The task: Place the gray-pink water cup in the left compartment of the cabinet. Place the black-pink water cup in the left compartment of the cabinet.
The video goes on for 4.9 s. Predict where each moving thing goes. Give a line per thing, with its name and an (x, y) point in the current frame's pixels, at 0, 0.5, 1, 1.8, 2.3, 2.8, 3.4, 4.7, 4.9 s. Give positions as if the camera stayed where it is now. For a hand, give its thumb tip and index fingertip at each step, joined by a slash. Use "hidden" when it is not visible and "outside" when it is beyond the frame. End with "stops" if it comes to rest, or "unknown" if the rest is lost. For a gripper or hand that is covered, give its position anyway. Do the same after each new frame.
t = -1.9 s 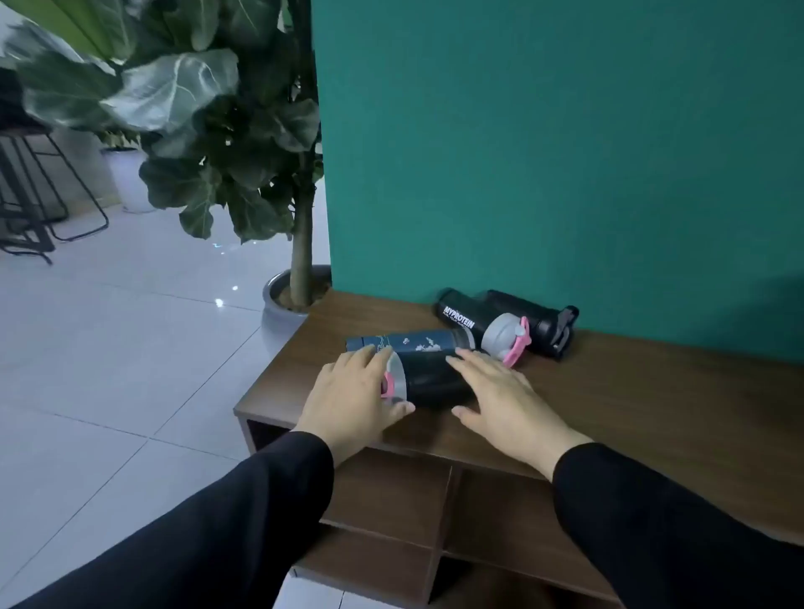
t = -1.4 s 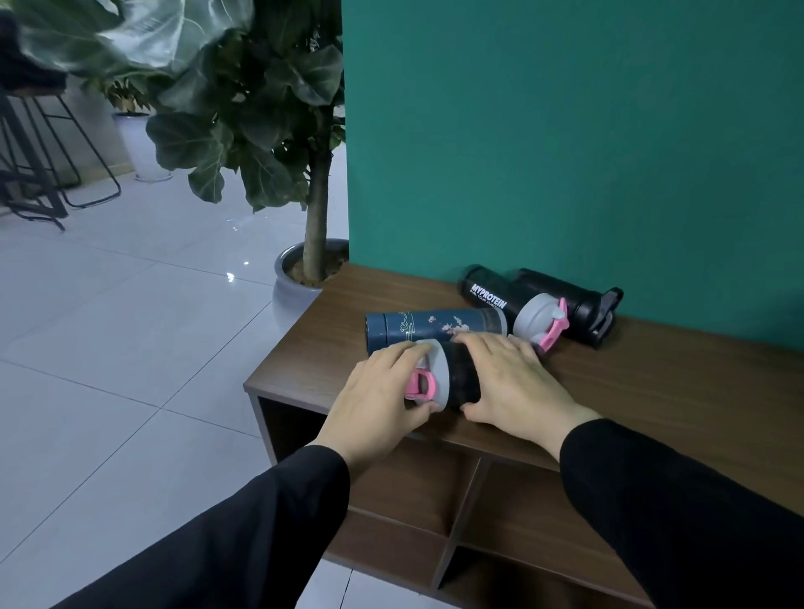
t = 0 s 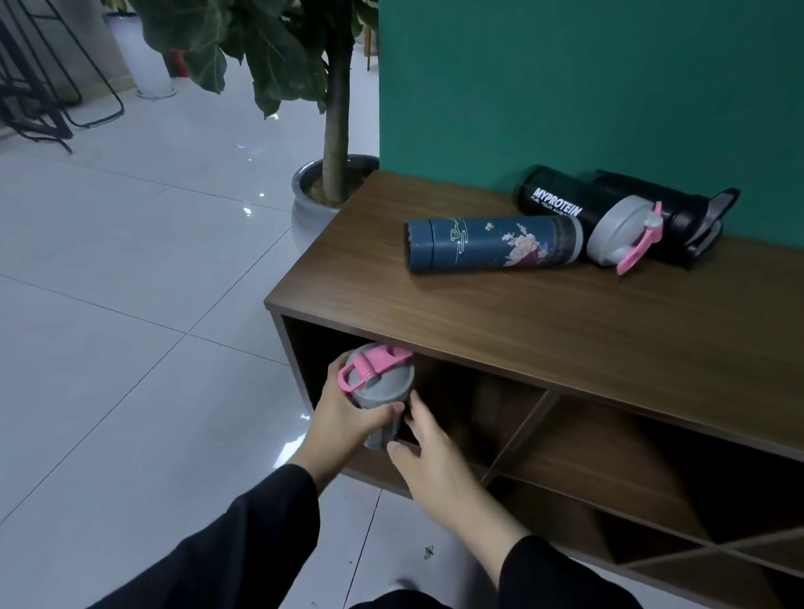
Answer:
dark MyProtein shaker cup with gray and pink lid: (588, 216) (588, 216) (588, 216) (588, 216) (584, 207) (614, 225) outside (462, 403) (462, 404)
left hand: (402, 411)/(365, 354) (391, 381)/(376, 347) (385, 395)/(374, 348) (498, 394)/(486, 402) (547, 336)/(530, 322) (543, 339)/(531, 321) (574, 366)/(545, 307) (465, 417)/(457, 377) (461, 430)/(438, 377)

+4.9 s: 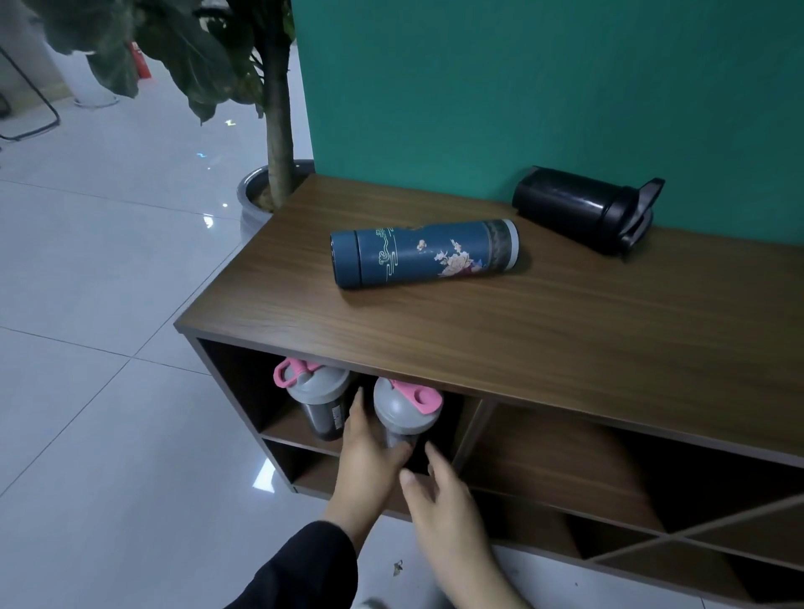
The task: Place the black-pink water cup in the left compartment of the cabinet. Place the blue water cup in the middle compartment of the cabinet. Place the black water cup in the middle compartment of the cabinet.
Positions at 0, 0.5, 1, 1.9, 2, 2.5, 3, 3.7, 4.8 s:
blue floral thermos: (425, 252) (415, 252) (454, 188) (566, 499) (562, 479) (523, 438) stops
black shaker cup: (585, 211) (585, 211) (585, 211) (585, 211) (585, 211) (585, 211) (585, 211) (585, 211) (625, 213)
left hand: (405, 444)/(381, 388) (431, 455)/(431, 449) (421, 440)/(415, 476) (572, 558)/(557, 476) (574, 527)/(557, 452) (528, 462)/(518, 430) (531, 468)/(510, 419) (576, 533)/(594, 548) (554, 483)/(559, 500)
right hand: (403, 472)/(416, 435) (431, 260)/(421, 193) (447, 249)/(478, 166) (552, 543)/(566, 466) (546, 520)/(563, 452) (517, 460)/(529, 414) (524, 457)/(534, 415) (690, 284)/(697, 269) (660, 201)/(683, 208)

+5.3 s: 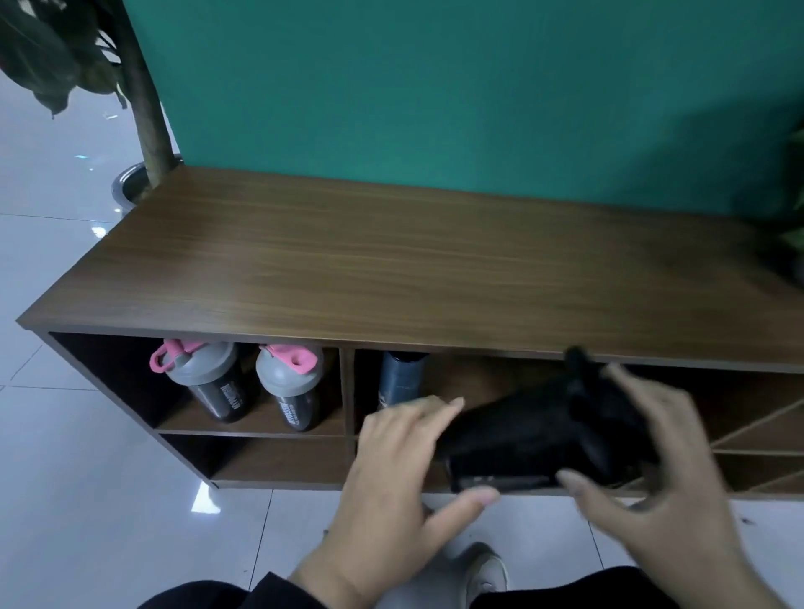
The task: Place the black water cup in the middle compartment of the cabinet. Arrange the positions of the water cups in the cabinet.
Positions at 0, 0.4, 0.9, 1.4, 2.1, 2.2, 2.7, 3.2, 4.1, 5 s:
black shaker cup: (543, 434) (515, 441) (498, 393) stops
left hand: (493, 483)/(460, 401) (518, 491)/(497, 429) (495, 430)/(465, 381) (507, 433)/(478, 382) (489, 424)/(464, 388) (484, 426)/(467, 394) (468, 439)/(470, 434) (402, 427)/(378, 417) (408, 428)/(403, 396) (337, 420)/(356, 425)
right hand: (560, 474)/(594, 362) (487, 482)/(537, 406) (476, 402)/(520, 373) (476, 404)/(517, 381) (489, 411)/(527, 391) (494, 414)/(523, 391) (498, 449)/(494, 457) (425, 425)/(425, 397) (424, 418)/(421, 393) (379, 447)/(398, 459)

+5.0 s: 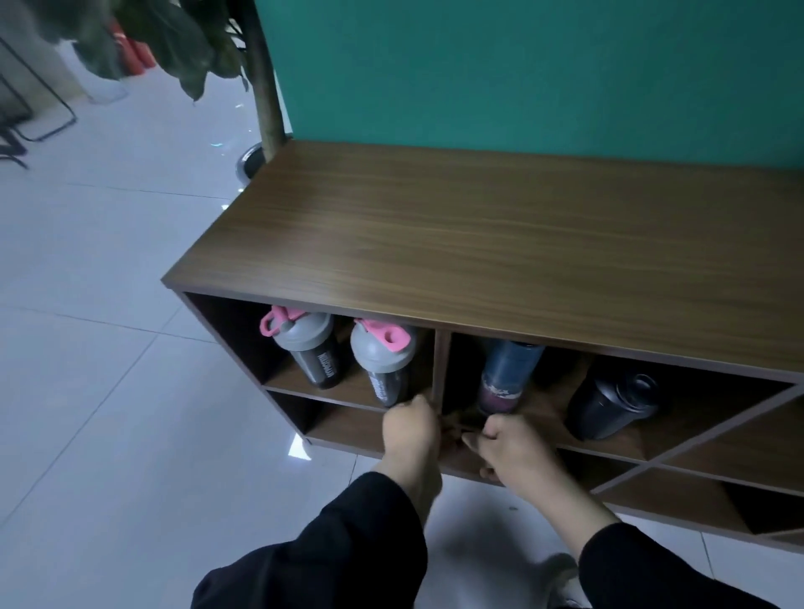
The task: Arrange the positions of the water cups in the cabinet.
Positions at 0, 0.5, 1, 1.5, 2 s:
left hand: (426, 402)/(445, 410) (368, 388)/(364, 370) (381, 372)/(378, 355) (374, 372)/(367, 356) (254, 343)/(276, 340)
right hand: (467, 436)/(488, 454) (388, 375)/(397, 378) (390, 406)/(408, 372) (388, 408)/(402, 387) (325, 398)/(336, 361)

